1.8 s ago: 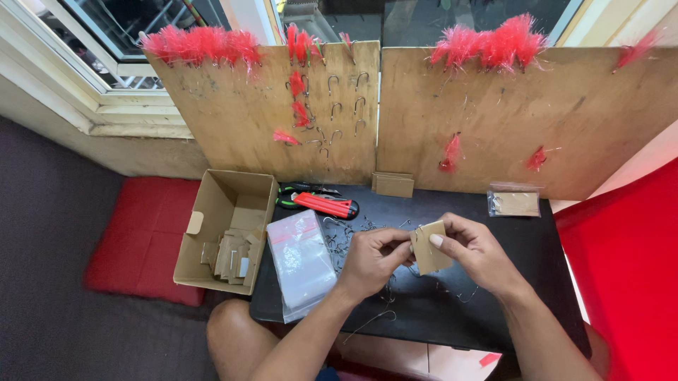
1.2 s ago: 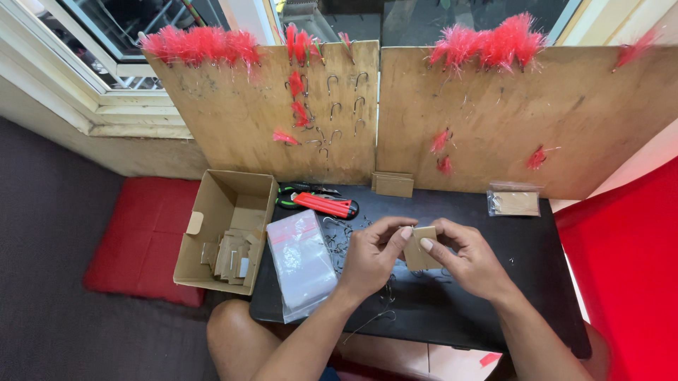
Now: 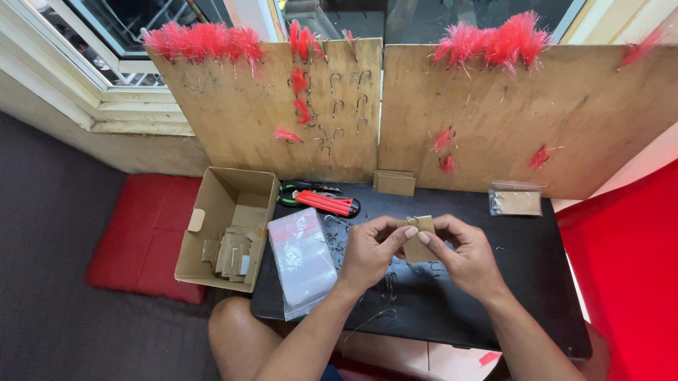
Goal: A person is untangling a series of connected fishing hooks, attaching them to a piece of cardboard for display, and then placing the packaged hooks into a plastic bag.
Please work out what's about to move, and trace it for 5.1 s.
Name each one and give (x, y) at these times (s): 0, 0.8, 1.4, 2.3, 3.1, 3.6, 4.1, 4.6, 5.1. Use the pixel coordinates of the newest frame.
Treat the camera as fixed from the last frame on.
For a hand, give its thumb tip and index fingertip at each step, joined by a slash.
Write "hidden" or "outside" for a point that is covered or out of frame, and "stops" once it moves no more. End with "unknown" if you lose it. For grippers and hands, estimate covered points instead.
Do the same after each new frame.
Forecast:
small brown cardboard card: (420, 240) (403, 209) (409, 211) (421, 243) (420, 254) (420, 253) (420, 254) stops
fishing hook with wire leader: hidden hidden (412, 264) (432, 221) (429, 227) stops
left hand: (414, 230)/(414, 230) (394, 196)/(395, 200) (404, 203)/(400, 195) (421, 227)/(422, 220) (422, 243)/(423, 235) (423, 239)/(424, 234) (422, 243)/(419, 238) (420, 239)/(419, 237) (422, 247)/(421, 242)
right hand: (420, 234)/(419, 235) (418, 254)/(409, 251) (418, 266)/(411, 255) (439, 225)/(437, 221) (439, 231)/(437, 228) (432, 224)/(432, 227) (439, 220)/(434, 223) stops

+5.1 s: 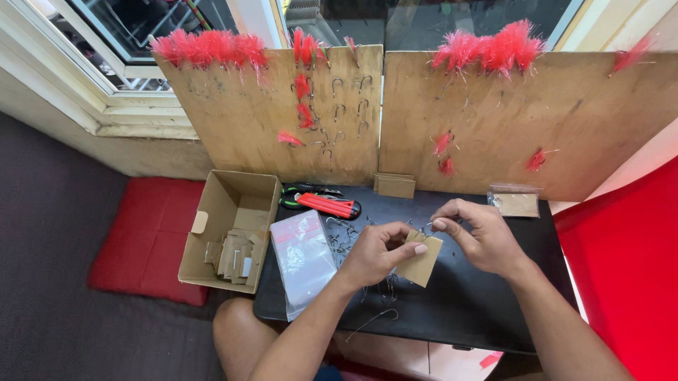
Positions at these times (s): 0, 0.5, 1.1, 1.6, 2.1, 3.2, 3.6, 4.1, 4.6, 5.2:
small brown cardboard card: (418, 259) (422, 256) (419, 246) (414, 237) (402, 217) (409, 216) (417, 227) (422, 238) stops
fishing hook with wire leader: (427, 226) (424, 228) (416, 223) (413, 216) (396, 196) hidden hidden hidden hidden hidden
fishing hook with wire leader: hidden hidden hidden hidden hidden (425, 246) (431, 224) (430, 215) (428, 214) (425, 219)
left hand: (422, 247)/(420, 243) (424, 243)/(424, 240) (420, 233)/(415, 230) (413, 223)/(406, 223) (396, 203)/(393, 203) (408, 204)/(402, 204) (416, 215)/(411, 211) (424, 224)/(419, 216) (433, 248)/(421, 218) (429, 248)/(410, 201)
right hand: (437, 217)/(432, 222) (434, 220)/(427, 228) (429, 231)/(413, 229) (423, 246)/(419, 249) (420, 249)/(412, 224) (427, 247)/(429, 244) (435, 229)/(431, 226) (432, 220)/(429, 217) (434, 219)/(434, 215) (420, 242)/(422, 236)

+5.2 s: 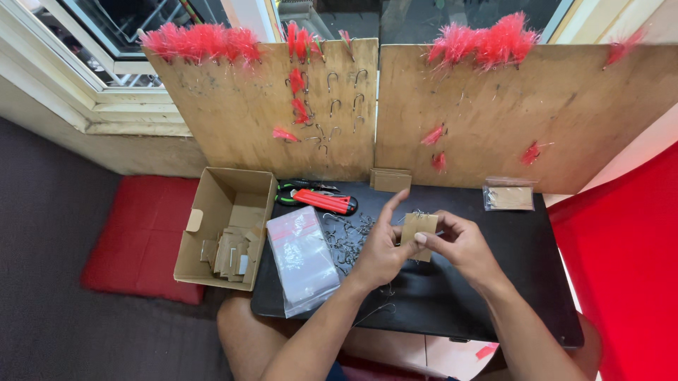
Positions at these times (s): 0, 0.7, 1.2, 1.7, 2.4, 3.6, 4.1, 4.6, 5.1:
small brown cardboard card: (418, 236) (415, 242) (422, 239) (424, 237) (422, 238) (420, 262) (422, 261) (438, 251) (439, 241)
left hand: (425, 242)/(406, 196) (419, 252)/(398, 201) (425, 251)/(420, 238) (427, 245)/(424, 236) (427, 251)/(423, 239) (420, 230)/(427, 249) (424, 233)/(430, 244) (412, 239)/(418, 239) (425, 265)/(418, 253)
right hand: (416, 237)/(418, 231) (412, 238)/(411, 235) (418, 234)/(417, 227) (419, 229)/(421, 231) (420, 239)/(419, 232) (424, 269)/(412, 273) (426, 268)/(413, 268) (441, 262)/(429, 259) (435, 250)/(428, 246)

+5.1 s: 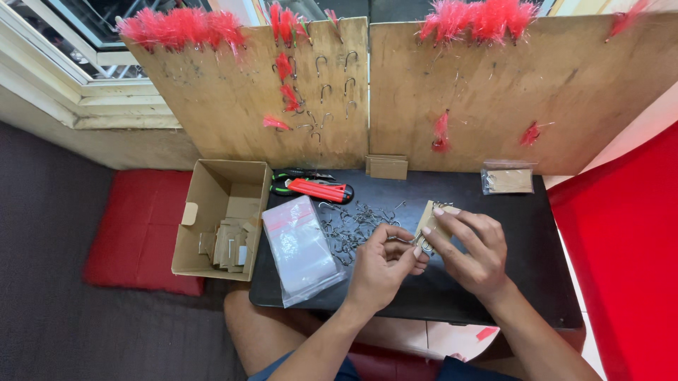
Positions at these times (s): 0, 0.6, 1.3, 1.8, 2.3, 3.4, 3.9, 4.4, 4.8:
left hand: (420, 251)/(414, 239) (426, 247)/(427, 240) (424, 252)/(423, 243) (416, 255)/(416, 246) (414, 246)/(416, 238) (413, 231)/(415, 219) (409, 222)/(405, 196) stops
right hand: (430, 236)/(422, 232) (435, 244)/(426, 238) (433, 241)/(423, 234) (444, 231)/(433, 219) (448, 225)/(443, 229) (444, 216)/(439, 221) (443, 204)/(438, 205) stops

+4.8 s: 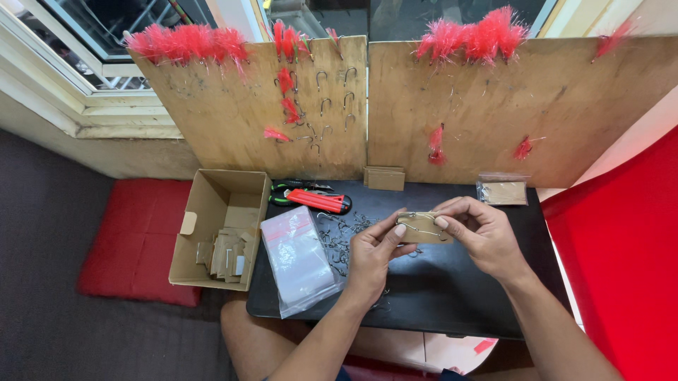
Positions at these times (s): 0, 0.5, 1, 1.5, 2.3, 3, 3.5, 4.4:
left hand: (404, 228)/(402, 208) (402, 227)/(404, 220) (399, 225)/(402, 217) (397, 224)/(399, 221) (399, 224)/(401, 219) (406, 227)/(404, 205) (408, 230)/(405, 209) (409, 240)/(419, 227)
right hand: (436, 219)/(435, 217) (434, 223)/(434, 220) (434, 219)/(427, 219) (433, 220)/(423, 222) (431, 213)/(420, 220) (435, 208)/(424, 217) (437, 205)/(427, 215) (436, 212)/(433, 226)

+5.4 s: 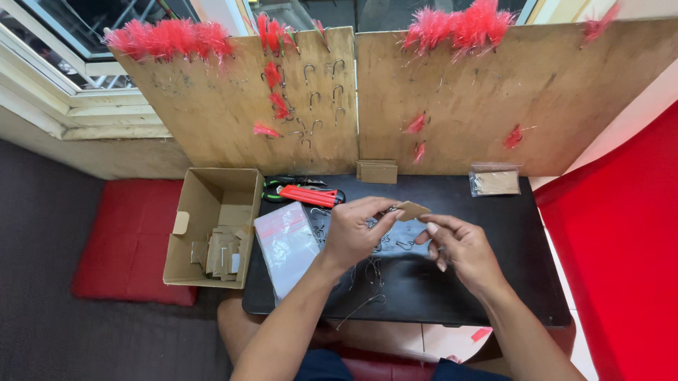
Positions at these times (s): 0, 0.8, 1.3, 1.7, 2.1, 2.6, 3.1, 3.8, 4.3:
small brown cardboard card: (410, 211) (391, 205) (409, 227) (416, 242) (415, 247) (409, 243) (407, 248) stops
fishing hook with wire leader: hidden (432, 236) (420, 227) (420, 222) (419, 226) (416, 223) (415, 227) stops
left hand: (402, 211)/(403, 206) (379, 197)/(380, 192) (408, 216)/(409, 211) (411, 228)/(416, 220) (412, 234)/(417, 227) (419, 241)/(416, 224) (418, 241)/(419, 238) stops
right hand: (430, 226)/(420, 218) (436, 239)/(434, 236) (423, 225)/(425, 224) (424, 227)/(422, 223) (421, 229)/(426, 219) (421, 225)/(421, 224) (420, 227)/(421, 230) (419, 228)/(418, 223) (418, 242)/(416, 236)

